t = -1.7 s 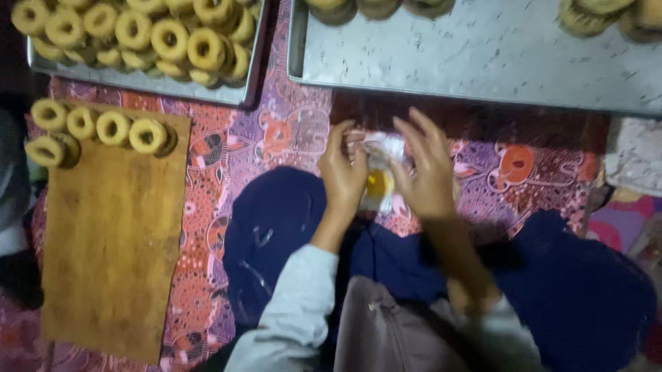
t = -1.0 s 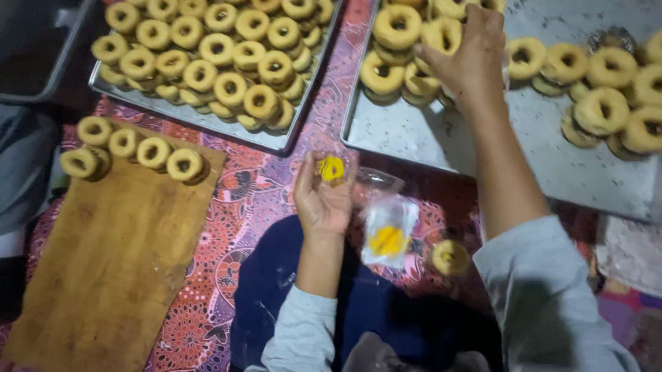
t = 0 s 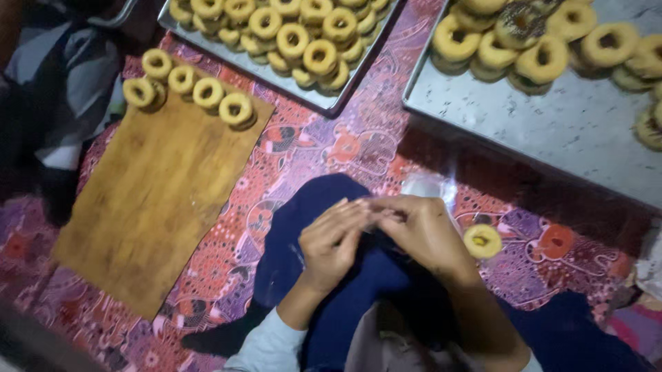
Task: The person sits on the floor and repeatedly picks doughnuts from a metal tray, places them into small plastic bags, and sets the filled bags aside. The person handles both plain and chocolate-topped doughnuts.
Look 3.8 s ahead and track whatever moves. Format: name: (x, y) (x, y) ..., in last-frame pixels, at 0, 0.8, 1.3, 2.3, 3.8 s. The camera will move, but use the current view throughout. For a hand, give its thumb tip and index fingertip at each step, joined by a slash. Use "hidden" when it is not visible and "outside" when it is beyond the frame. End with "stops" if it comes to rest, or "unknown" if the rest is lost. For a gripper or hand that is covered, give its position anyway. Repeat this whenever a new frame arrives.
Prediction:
clear plastic bag with yellow logo: (372, 219) (354, 218) (361, 207) (366, 218) (518, 224)
chocolate-topped doughnut: (393, 186) (352, 226) (359, 214) (365, 227) (512, 227)
left hand: (362, 220)/(365, 206) (342, 202)/(349, 194) (345, 201)/(353, 195) (352, 199)/(357, 203) (500, 229)/(507, 229)
right hand: (382, 217)/(378, 202) (395, 176)/(397, 162) (398, 184)/(401, 167) (381, 221)/(379, 215) (519, 235)/(524, 223)

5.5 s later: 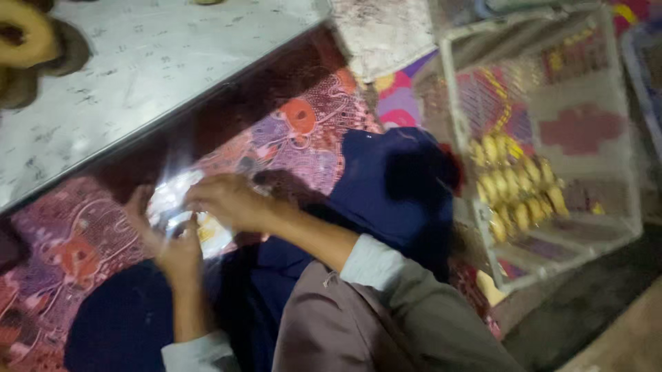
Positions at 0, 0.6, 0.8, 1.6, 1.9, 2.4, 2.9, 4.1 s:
bagged doughnut: hidden hidden hidden (493, 157) (490, 150) (450, 169) (331, 196) hidden
clear plastic bag with yellow logo: (178, 212) (203, 171) (259, 171) (257, 209) (235, 210) (386, 241) (334, 253) (402, 202)
left hand: (196, 211)/(164, 197) (261, 228)/(250, 216) (300, 219)/(274, 182) (241, 188)/(233, 175) (225, 194)/(218, 181) (404, 197)/(397, 165) (330, 201)/(324, 177) (411, 142)/(414, 141)
right hand: (203, 195)/(196, 194) (243, 220)/(223, 186) (265, 224)/(248, 201) (507, 158)/(501, 150) (501, 153)/(496, 150) (491, 184)/(485, 181) (362, 142)/(360, 117) (488, 138)/(489, 131)

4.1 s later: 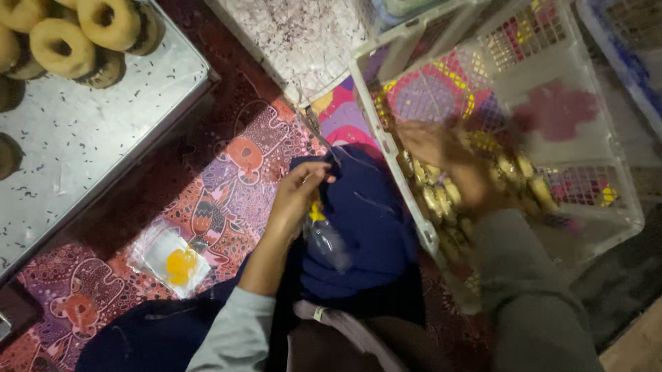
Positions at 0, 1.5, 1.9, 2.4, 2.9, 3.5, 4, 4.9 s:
clear plastic bag with yellow logo: (324, 231) (335, 245) (315, 239) (283, 237) (213, 237) (41, 316) (7, 346) outside
chocolate-topped doughnut: outside outside outside outside outside outside (32, 341) outside
left hand: (319, 171)/(327, 168) (345, 178)/(355, 173) (315, 176)/(327, 175) (261, 184)/(273, 182) (180, 218)/(190, 194) outside outside outside
right hand: (413, 144)/(413, 136) (437, 162)/(431, 146) (423, 164)/(408, 156) (440, 159)/(433, 151) (232, 260)/(211, 251) (25, 247)/(39, 224) (23, 363)/outside outside

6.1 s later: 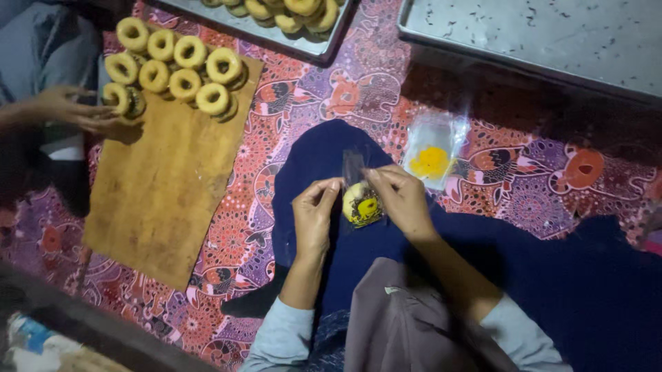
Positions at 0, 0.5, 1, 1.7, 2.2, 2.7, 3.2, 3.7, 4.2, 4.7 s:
clear plastic bag with yellow logo: (361, 194) (400, 194) (420, 191) (351, 196) (414, 163) (513, 138) (540, 140) stops
chocolate-topped doughnut: (362, 205) (397, 195) (413, 193) (350, 208) (408, 166) (511, 140) (540, 140) stops
clear plastic bag with yellow logo: hidden hidden hidden hidden hidden (428, 143) (435, 135) (464, 111) (350, 84) (339, 91)
chocolate-topped doughnut: hidden hidden hidden hidden hidden hidden hidden hidden outside (419, 91)
left hand: (330, 182)/(340, 181) (375, 208)/(353, 194) (388, 203)/(387, 200) (322, 184)/(331, 186) (367, 177)/(364, 182) (421, 136)/(425, 127) (438, 126)/(439, 116) (462, 146)/(464, 127) (323, 70)/(316, 62) (298, 81)/(330, 65)
right hand: (370, 178)/(365, 178) (398, 161)/(390, 154) (403, 178)/(384, 170) (361, 188)/(347, 185) (405, 171)/(410, 167) (492, 137)/(507, 125) (451, 118)/(460, 107) (465, 145)/(469, 101) outside (417, 121)/(436, 74)

